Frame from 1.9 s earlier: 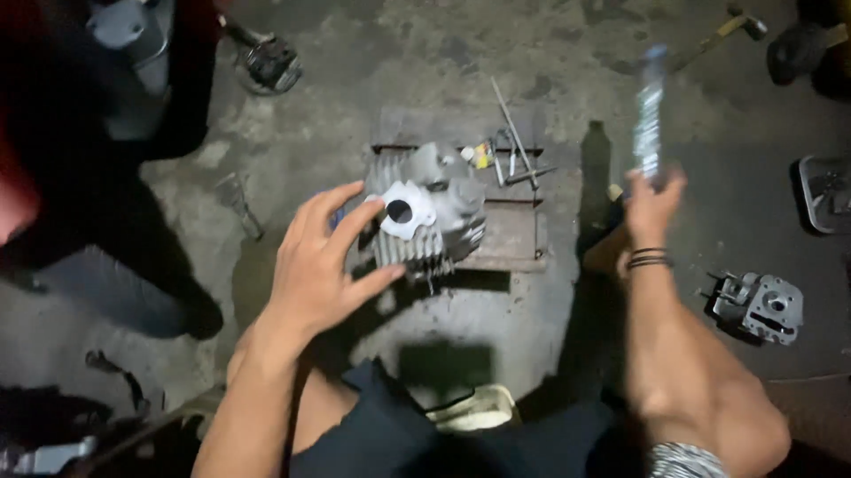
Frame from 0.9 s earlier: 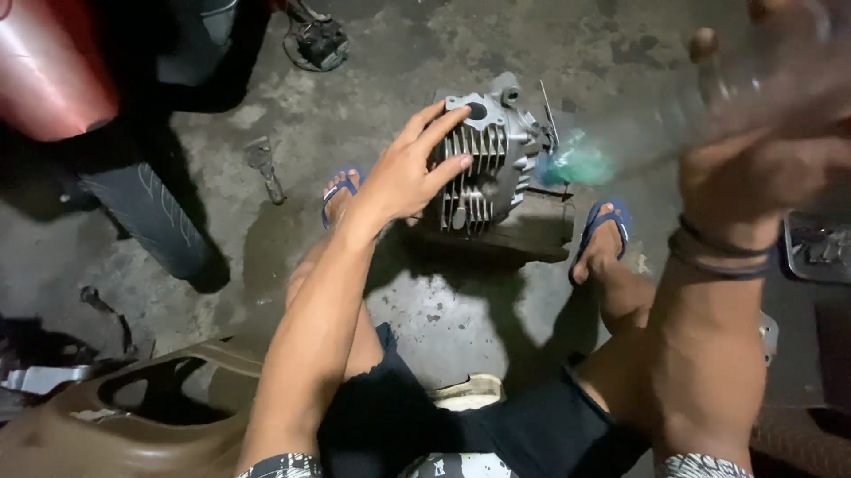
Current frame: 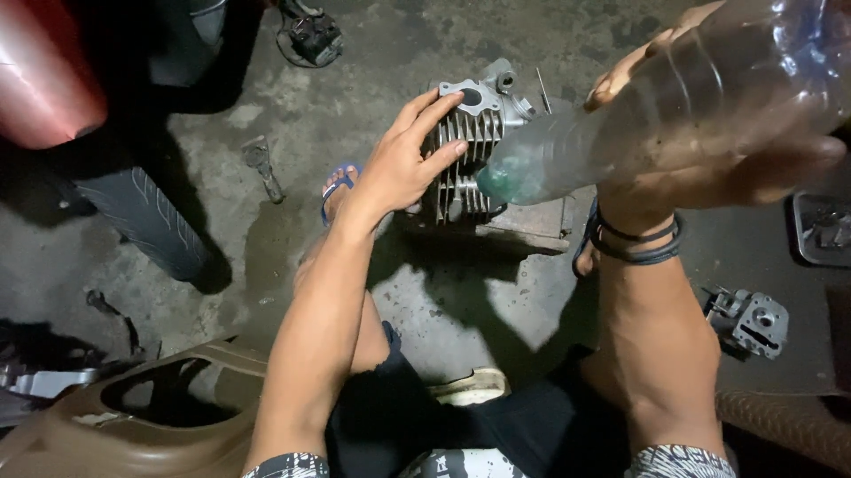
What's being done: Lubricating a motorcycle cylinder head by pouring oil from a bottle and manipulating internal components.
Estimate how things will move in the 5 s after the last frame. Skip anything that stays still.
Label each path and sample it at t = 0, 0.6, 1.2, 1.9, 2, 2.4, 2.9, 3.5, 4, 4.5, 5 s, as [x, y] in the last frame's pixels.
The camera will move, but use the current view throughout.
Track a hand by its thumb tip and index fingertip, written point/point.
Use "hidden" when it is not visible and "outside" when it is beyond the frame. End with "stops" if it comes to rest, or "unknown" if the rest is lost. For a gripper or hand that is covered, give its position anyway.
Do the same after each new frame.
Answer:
clear plastic bottle with blue cap: [678, 113] [680, 122] [674, 117] [682, 126] [681, 123] [681, 124] [679, 132] [678, 133] [673, 131] [683, 114] [685, 124]
right hand: [828, 157]/[793, 39] [820, 156]/[779, 55] [663, 199]/[638, 161] [829, 174]/[831, 71] [813, 171]/[824, 82] [798, 183]/[819, 85] [795, 187]/[792, 27] [784, 186]/[818, 22] [781, 184]/[787, 10] [795, 185]/[815, 89] [706, 145]/[691, 66]

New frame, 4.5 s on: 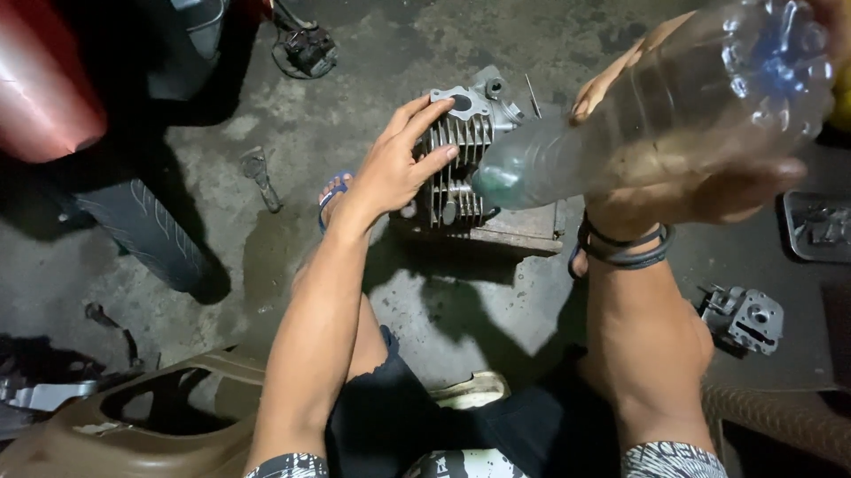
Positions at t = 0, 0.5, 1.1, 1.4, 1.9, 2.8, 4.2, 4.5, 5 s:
clear plastic bottle with blue cap: [665, 117] [666, 126] [672, 155] [654, 164] [652, 168] [643, 186] [688, 164] [692, 128] [666, 104]
right hand: [772, 182]/[791, 91] [687, 146]/[668, 71] [822, 240]/[645, 110] [783, 252]/[637, 139] [749, 243]/[644, 157] [673, 250]/[629, 205] [822, 160]/[738, 94] [833, 174]/[812, 65] [755, 116]/[706, 106]

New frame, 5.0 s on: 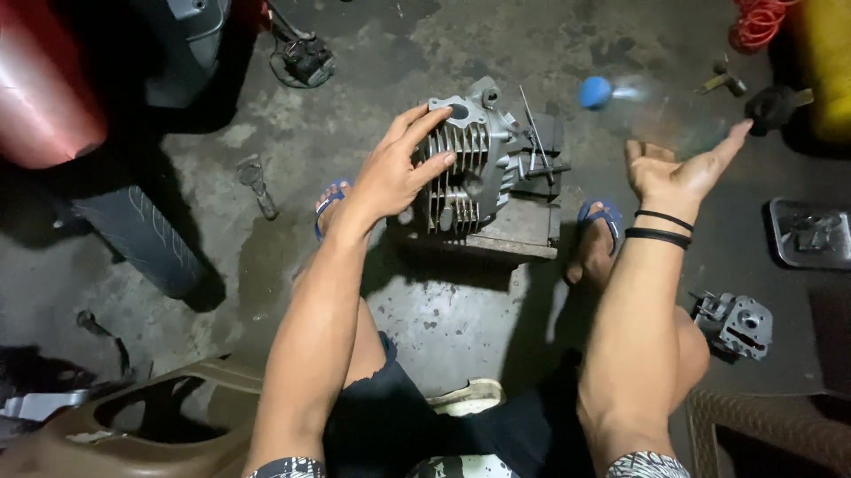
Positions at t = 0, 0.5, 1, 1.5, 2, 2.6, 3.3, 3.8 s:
clear plastic bottle with blue cap: [658, 113] [657, 68] [593, 85] [584, 85] stops
right hand: [744, 124]/[697, 115] [695, 105]/[637, 97] [552, 124]/[589, 113] [541, 135]/[592, 106] [553, 152]/[563, 141] [461, 234]/[466, 228] [469, 229]/[480, 237] [466, 231]/[477, 238]

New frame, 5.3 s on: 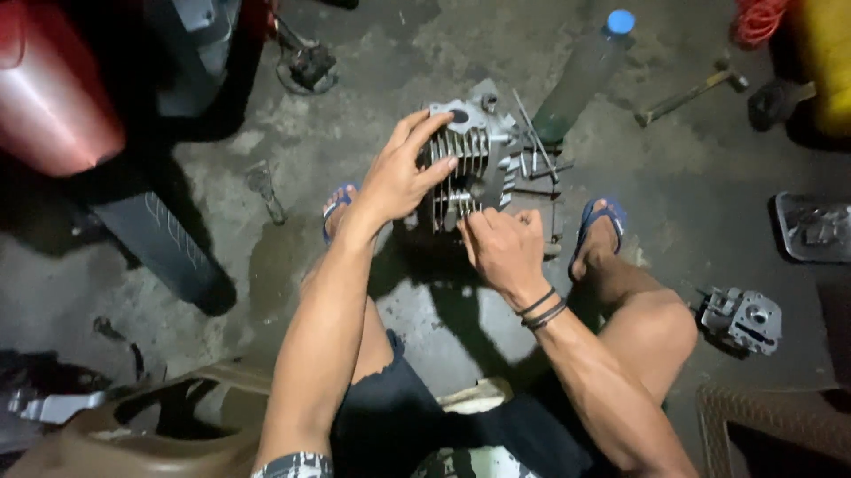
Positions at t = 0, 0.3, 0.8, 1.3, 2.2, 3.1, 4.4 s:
right hand: [466, 213]/[478, 224] [467, 213]/[477, 225] [466, 214]/[476, 225] [463, 215]/[471, 227] [463, 222]/[475, 233] [463, 228]/[473, 238] [484, 226]/[499, 242]

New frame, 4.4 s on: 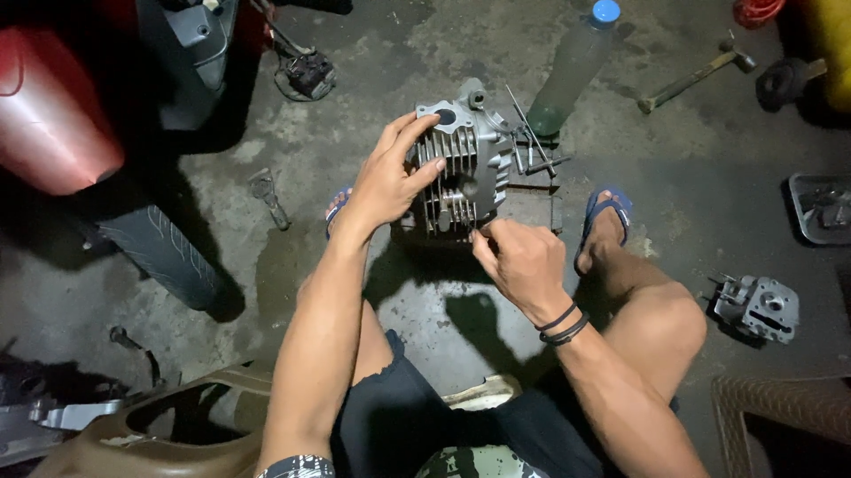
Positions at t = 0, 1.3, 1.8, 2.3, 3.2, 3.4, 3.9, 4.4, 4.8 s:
right hand: [474, 228]/[490, 244] [464, 205]/[475, 211] [465, 201]/[480, 211] [465, 200]/[477, 210] [464, 209]/[475, 218] [463, 224]/[475, 235] stops

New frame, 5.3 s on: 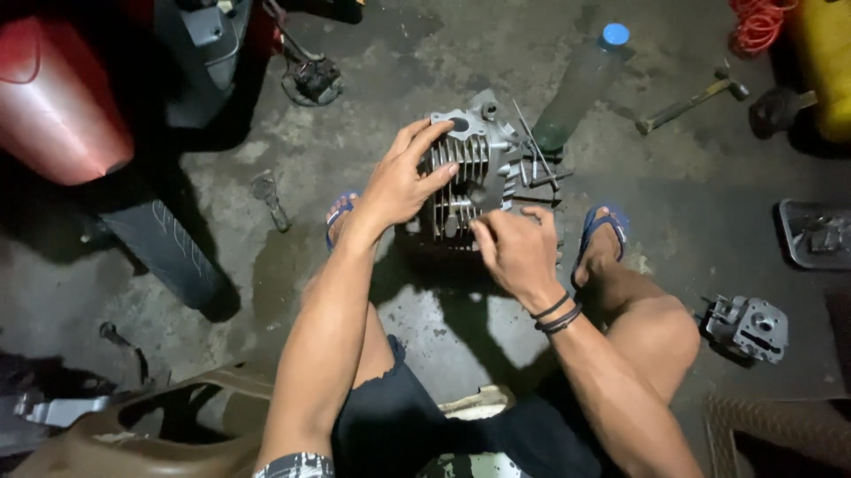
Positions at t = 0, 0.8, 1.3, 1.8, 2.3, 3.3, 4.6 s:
right hand: [475, 225]/[478, 225] [481, 211]/[488, 216] [479, 205]/[483, 208] [472, 202]/[480, 206] [469, 203]/[483, 207] [464, 211]/[480, 213] [484, 207]/[479, 199]

